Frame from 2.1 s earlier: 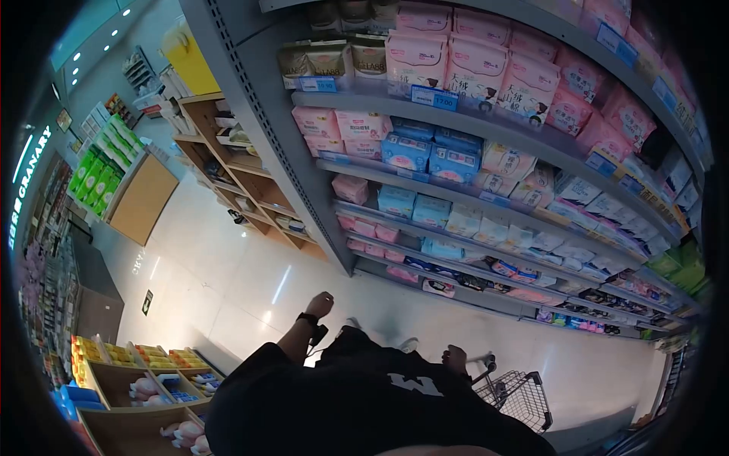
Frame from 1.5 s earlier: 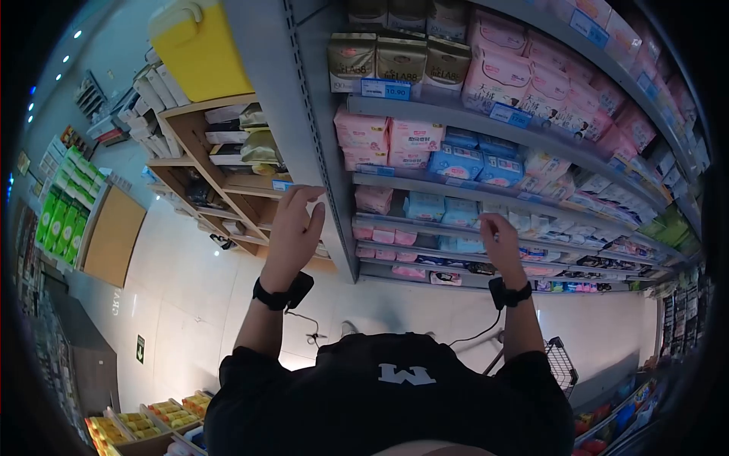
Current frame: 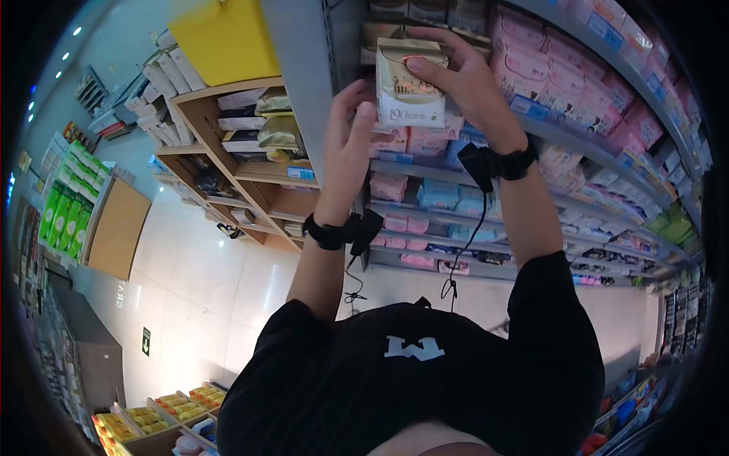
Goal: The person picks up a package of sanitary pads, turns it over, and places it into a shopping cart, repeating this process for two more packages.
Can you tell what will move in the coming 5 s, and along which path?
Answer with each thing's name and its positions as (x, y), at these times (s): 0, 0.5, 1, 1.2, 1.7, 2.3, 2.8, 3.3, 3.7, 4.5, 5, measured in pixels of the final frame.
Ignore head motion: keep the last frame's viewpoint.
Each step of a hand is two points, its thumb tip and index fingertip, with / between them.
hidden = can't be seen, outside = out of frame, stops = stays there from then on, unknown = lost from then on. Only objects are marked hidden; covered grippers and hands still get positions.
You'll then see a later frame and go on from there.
gold and white sanitary pad pack: (410, 84) (440, 167) (502, 196) (514, 198) (539, 211) (541, 215) (539, 214) (532, 213) (546, 228) (597, 277) (621, 269)
left hand: (366, 105)/(356, 82) (425, 172)/(421, 149) (496, 205)/(485, 180) (518, 229)/(496, 177) (537, 233)/(527, 185) (538, 229)/(532, 190) (523, 214)/(521, 197) (526, 222)/(520, 192) (535, 233)/(533, 203) (599, 283)/(597, 256) (620, 255)/(623, 245)
right hand: (411, 64)/(409, 37) (456, 169)/(458, 152) (524, 204)/(513, 182) (540, 205)/(530, 181) (554, 215)/(538, 189) (560, 221)/(546, 191) (565, 225)/(545, 201) (548, 226)/(549, 199) (561, 240)/(562, 213) (614, 277)/(603, 257) (623, 277)/(622, 263)

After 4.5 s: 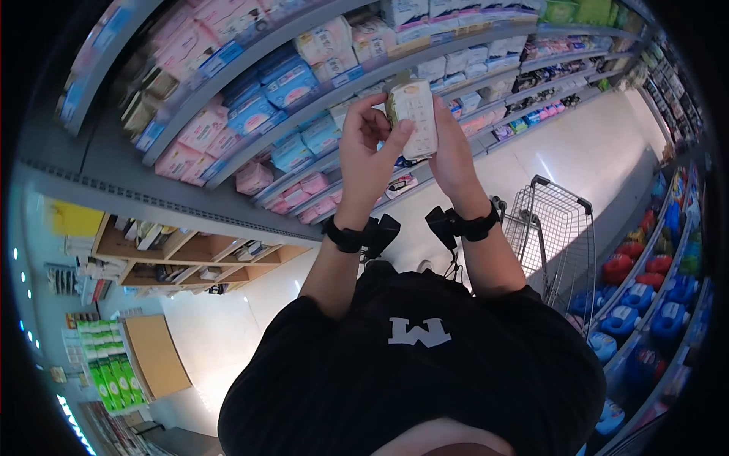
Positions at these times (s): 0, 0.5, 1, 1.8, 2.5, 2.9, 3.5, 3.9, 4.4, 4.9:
gold and white sanitary pad pack: (412, 120) (479, 77) (551, 161) (580, 271) (542, 300) (541, 300) (541, 300) (541, 300) hidden hidden
left hand: (412, 126)/(386, 99) (455, 65)/(460, 51) (545, 153)/(550, 150) (581, 270)/(581, 264) (535, 293)/(543, 292) (555, 262)/(551, 264) (495, 193)/(497, 196) (354, 218)/(359, 216) (282, 214)/(285, 210) (145, 164)/(136, 158)
right hand: (444, 99)/(411, 89) (484, 85)/(482, 71) (553, 160)/(561, 162) (582, 275)/(578, 273) (540, 296)/(539, 310) (527, 290)/(530, 291) (532, 264)/(529, 265) (518, 224)/(520, 226) (380, 158)/(377, 157) (198, 110)/(194, 103)

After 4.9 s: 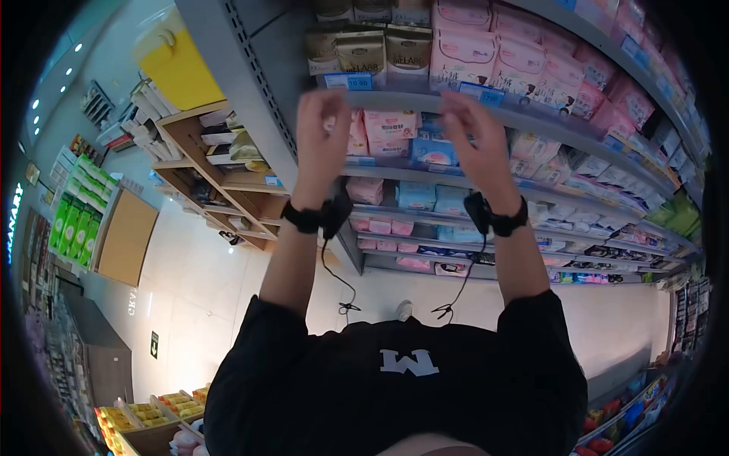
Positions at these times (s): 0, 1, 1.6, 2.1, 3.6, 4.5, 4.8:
gold and white sanitary pad pack: (361, 57) (361, 49) (404, 193) (455, 215) (508, 252) (494, 241) (508, 248)
left hand: (346, 110)/(341, 93) (340, 67)/(324, 36) (379, 195)/(377, 168) (437, 225)/(430, 194) (506, 266)/(500, 232) (485, 247)/(494, 232) (491, 251)/(491, 224)
right hand: (452, 127)/(447, 112) (375, 61)/(396, 23) (415, 200)/(431, 173) (472, 230)/(487, 199) (531, 276)/(543, 242) (521, 262)/(532, 236) (528, 271)/(531, 246)

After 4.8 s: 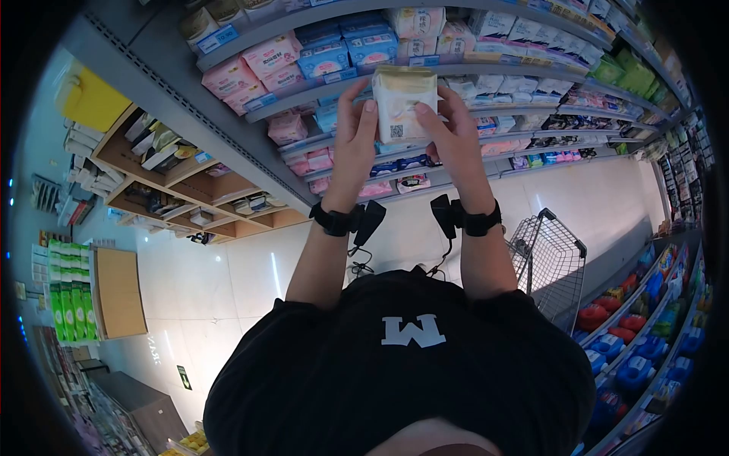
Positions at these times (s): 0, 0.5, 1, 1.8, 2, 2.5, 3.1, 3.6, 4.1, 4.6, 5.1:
gold and white sanitary pad pack: (406, 105) (401, 113) (423, 109) (574, 149) (586, 153) (619, 166) (613, 248) (555, 291) (528, 309) stops
left hand: (370, 103)/(368, 85) (388, 114)/(368, 88) (410, 106)/(394, 88) (573, 145)/(570, 118) (590, 153)/(589, 131) (617, 147)/(623, 149) (615, 240)/(620, 239) (558, 287)/(555, 284) (529, 304)/(530, 303) (528, 302)/(532, 302) (550, 273)/(545, 270)
right hand: (419, 106)/(425, 92) (418, 115)/(423, 95) (458, 113)/(446, 101) (587, 157)/(588, 141) (596, 159)/(599, 150) (626, 166)/(625, 167) (617, 248)/(617, 258) (555, 293)/(551, 301) (526, 310)/(524, 315) (523, 316)/(524, 319) (536, 293)/(535, 291)

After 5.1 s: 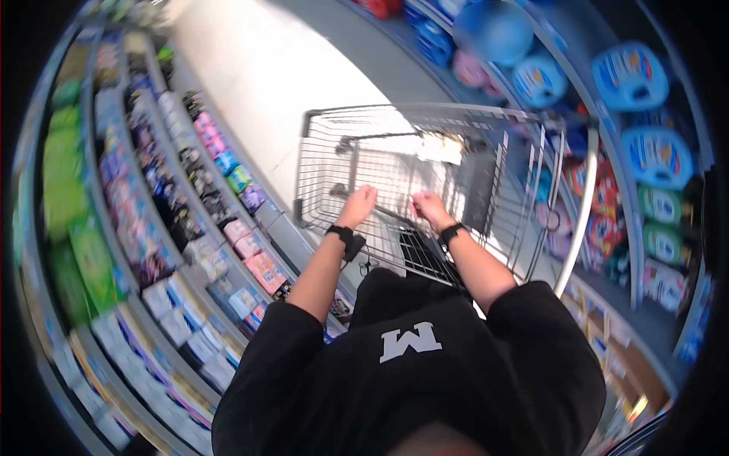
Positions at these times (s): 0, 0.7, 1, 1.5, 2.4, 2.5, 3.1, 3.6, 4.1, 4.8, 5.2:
left hand: (375, 190)/(374, 196) (376, 382)/(380, 379) (455, 375)/(458, 374) (456, 371)/(462, 369) (421, 428)/(421, 428) (410, 455)/outside outside outside outside outside outside
right hand: (412, 197)/(411, 202) (373, 276)/(369, 251) (390, 283)/(379, 270) (404, 239)/(404, 230) (329, 220)/(319, 212) (298, 300)/(288, 296) outside outside outside outside outside

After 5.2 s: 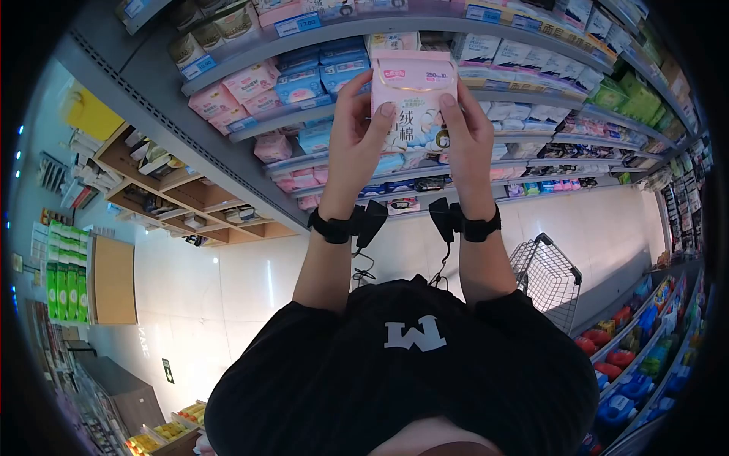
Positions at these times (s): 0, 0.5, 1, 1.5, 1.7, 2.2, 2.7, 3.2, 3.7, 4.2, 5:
pink sanitary pad pack: (413, 101) (432, 108) (390, 106) (429, 110) (426, 112) (428, 113) (425, 95) (426, 116) (424, 120) (430, 132) (405, 107)
left hand: (390, 106)/(370, 74) (410, 101)/(402, 72) (388, 97)/(367, 78) (421, 141)/(394, 79) (417, 139)/(394, 84) (417, 140)/(393, 87) (409, 107)/(389, 79) (407, 110)/(382, 70) (405, 112)/(384, 74) (427, 153)/(403, 88) (363, 106)/(372, 77)
right hand: (445, 98)/(448, 74) (452, 109)/(462, 76) (431, 124)/(449, 75) (450, 132)/(463, 84) (449, 134)/(459, 86) (439, 140)/(454, 87) (450, 123)/(458, 98) (454, 110)/(441, 94) (451, 113)/(440, 100) (434, 149)/(443, 107) (415, 164)/(441, 113)

